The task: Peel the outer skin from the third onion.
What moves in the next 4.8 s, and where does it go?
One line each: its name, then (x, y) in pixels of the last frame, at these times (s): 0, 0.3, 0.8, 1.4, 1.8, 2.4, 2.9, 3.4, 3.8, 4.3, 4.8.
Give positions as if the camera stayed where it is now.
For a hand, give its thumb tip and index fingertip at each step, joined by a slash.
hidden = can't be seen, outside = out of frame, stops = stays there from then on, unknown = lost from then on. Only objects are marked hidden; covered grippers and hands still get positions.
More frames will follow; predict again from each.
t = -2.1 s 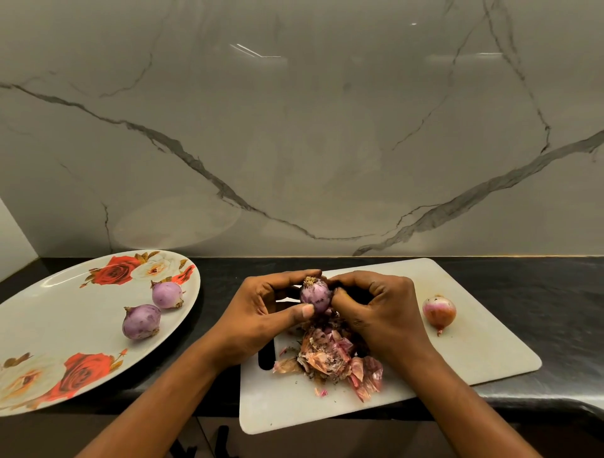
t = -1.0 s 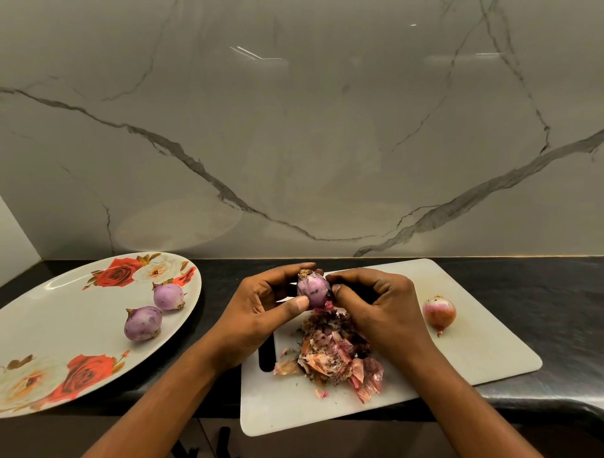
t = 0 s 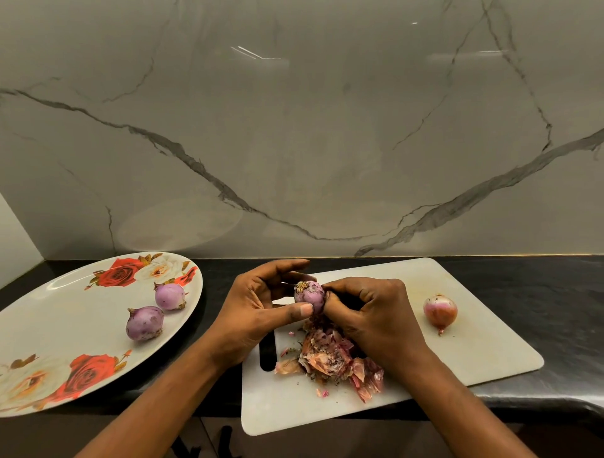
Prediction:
left hand: (306, 310)/(304, 263) (306, 299)/(306, 268) (296, 290)/(304, 264) (303, 300)/(307, 272) (302, 297)/(310, 271) (308, 292)/(316, 268) (308, 300)/(318, 276) (300, 288)/(309, 263) (306, 299)/(312, 266) (310, 307)/(317, 271) (316, 298)/(315, 273)
right hand: (326, 294)/(318, 288) (336, 288)/(329, 277) (325, 291)/(317, 272) (313, 292)/(311, 274) (325, 288)/(320, 275) (331, 291)/(328, 270) (332, 290)/(325, 280) (335, 291)/(326, 280) (325, 301)/(320, 275) (323, 296)/(317, 283) (329, 292)/(323, 276)

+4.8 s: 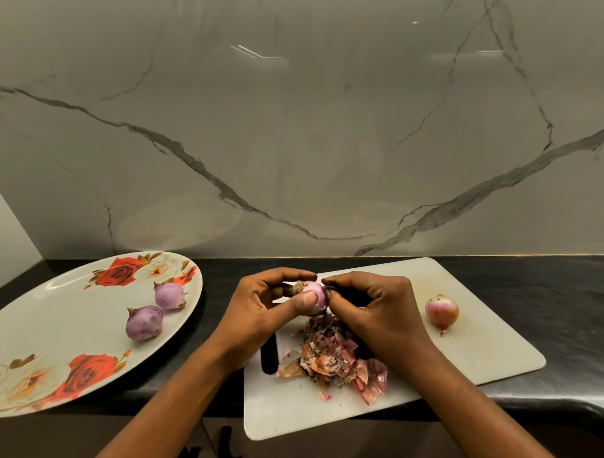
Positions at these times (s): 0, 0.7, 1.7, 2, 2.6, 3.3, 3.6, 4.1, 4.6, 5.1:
purple onion: (313, 297) (302, 277) (320, 290) (317, 284) (317, 280) (317, 285) (309, 283) (313, 282) (311, 285) (307, 276)
left hand: (316, 298)/(315, 273) (307, 292)/(301, 260) (322, 309)/(315, 274) (307, 289)/(310, 266) (303, 270)/(312, 268) (313, 285)/(320, 274) (298, 273)/(318, 283) (313, 286)/(321, 275) (309, 287)/(316, 279) (299, 272)/(311, 272)
right hand: (330, 292)/(324, 276) (332, 284)/(326, 278) (329, 292)/(326, 282) (338, 289)/(330, 278) (328, 298)/(327, 269) (335, 290)/(327, 281) (336, 285)/(331, 277) (326, 292)/(324, 277) (322, 305)/(321, 291) (326, 302)/(325, 283)

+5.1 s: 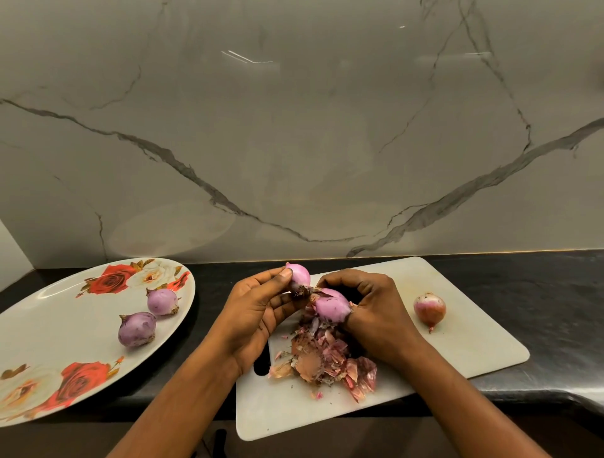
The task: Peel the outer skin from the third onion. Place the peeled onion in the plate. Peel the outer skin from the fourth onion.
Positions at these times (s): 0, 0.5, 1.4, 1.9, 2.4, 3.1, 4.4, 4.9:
purple onion: (297, 278) (291, 277) (312, 290) (297, 277) (308, 286) (269, 278) (72, 352) (79, 354)
left hand: (289, 274)/(301, 274) (283, 275)/(288, 263) (308, 307)/(305, 273) (285, 282)/(298, 267) (301, 296)/(304, 270) (269, 295)/(265, 263) (96, 343)/(75, 317) (243, 290)/(231, 267)
right hand: (316, 303)/(315, 284) (341, 302)/(317, 279) (326, 288)/(320, 279) (337, 283)/(332, 269) (324, 283)/(321, 270) (329, 292)/(322, 268) (324, 305)/(314, 287) (326, 289)/(316, 273)

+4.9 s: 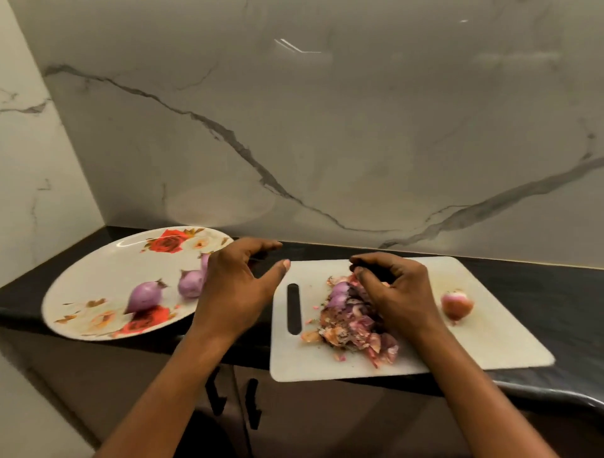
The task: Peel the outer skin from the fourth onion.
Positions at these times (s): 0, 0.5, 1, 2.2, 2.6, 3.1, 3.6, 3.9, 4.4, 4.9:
small pink-orange onion: (457, 304) (457, 304) (451, 285) (366, 266) (365, 263) (363, 260) (359, 255) (361, 257) stops
left hand: (287, 260)/(278, 239) (360, 271)/(358, 254) (368, 271)/(368, 257) (357, 272)/(363, 250) (355, 271)/(358, 249) (353, 268)/(356, 245) (350, 264)/(352, 242) (355, 271)/(356, 233) (358, 277)/(360, 247) (357, 275)/(358, 247)
right hand: (360, 271)/(353, 255) (444, 281)/(439, 260) (441, 296)/(444, 266) (380, 270)/(375, 247) (373, 274)/(376, 250) (385, 267)/(380, 256) (380, 270)/(377, 270) (376, 273)/(374, 259) (378, 275)/(373, 264) (373, 277)/(368, 268)

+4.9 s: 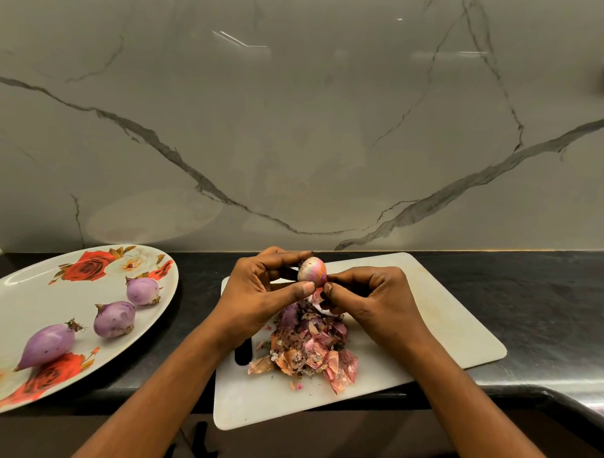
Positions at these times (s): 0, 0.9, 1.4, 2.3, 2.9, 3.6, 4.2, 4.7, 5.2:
left hand: (310, 288)/(310, 255) (300, 280)/(308, 250) (297, 271)/(308, 249) (297, 273)/(313, 259) (303, 280)/(311, 258) stops
right hand: (328, 288)/(323, 278) (344, 274)/(338, 273) (334, 278)/(332, 258) (335, 283)/(328, 267) (335, 283)/(333, 263) (336, 284)/(330, 264) (331, 285)/(327, 264) (328, 290)/(324, 267) (328, 289)/(323, 269)

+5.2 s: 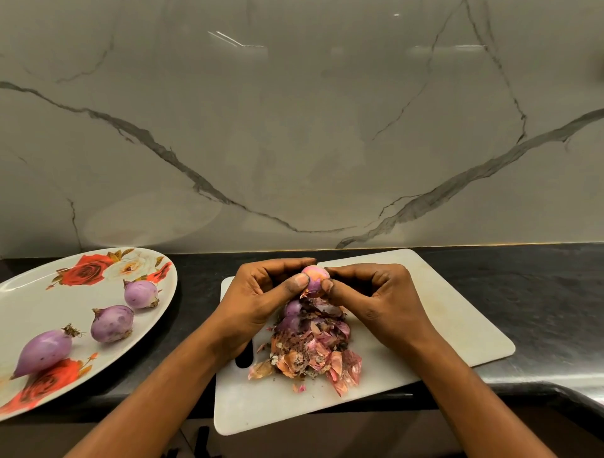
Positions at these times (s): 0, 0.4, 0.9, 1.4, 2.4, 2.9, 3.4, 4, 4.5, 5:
left hand: (301, 282)/(310, 260) (301, 285)/(310, 262) (302, 287)/(310, 265) (301, 285)/(309, 262) (299, 280)/(305, 256) (306, 291)/(308, 262) stops

